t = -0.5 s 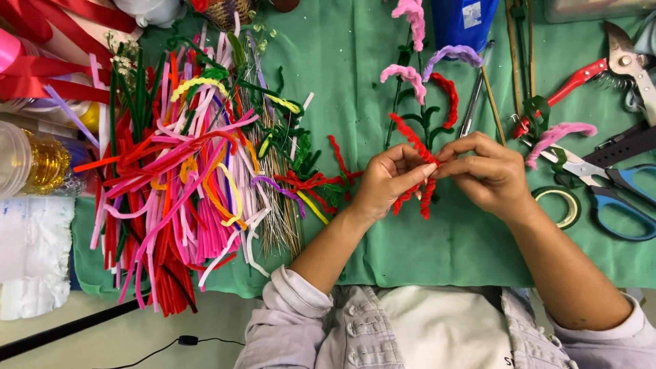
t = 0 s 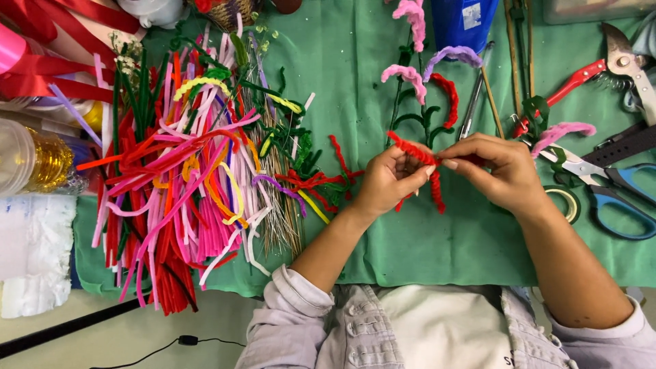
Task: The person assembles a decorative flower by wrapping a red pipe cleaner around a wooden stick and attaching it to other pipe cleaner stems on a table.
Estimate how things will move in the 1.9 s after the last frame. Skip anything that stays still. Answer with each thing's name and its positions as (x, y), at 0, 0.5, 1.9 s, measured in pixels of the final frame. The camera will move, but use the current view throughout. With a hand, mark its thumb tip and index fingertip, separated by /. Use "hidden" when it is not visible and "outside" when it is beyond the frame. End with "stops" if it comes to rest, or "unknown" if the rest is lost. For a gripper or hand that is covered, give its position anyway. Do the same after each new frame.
left hand: (431, 170)/(429, 158) (416, 157)/(417, 151) (425, 159)/(423, 150)
right hand: (447, 164)/(442, 154) (449, 179)/(478, 156) (433, 169)/(433, 154)

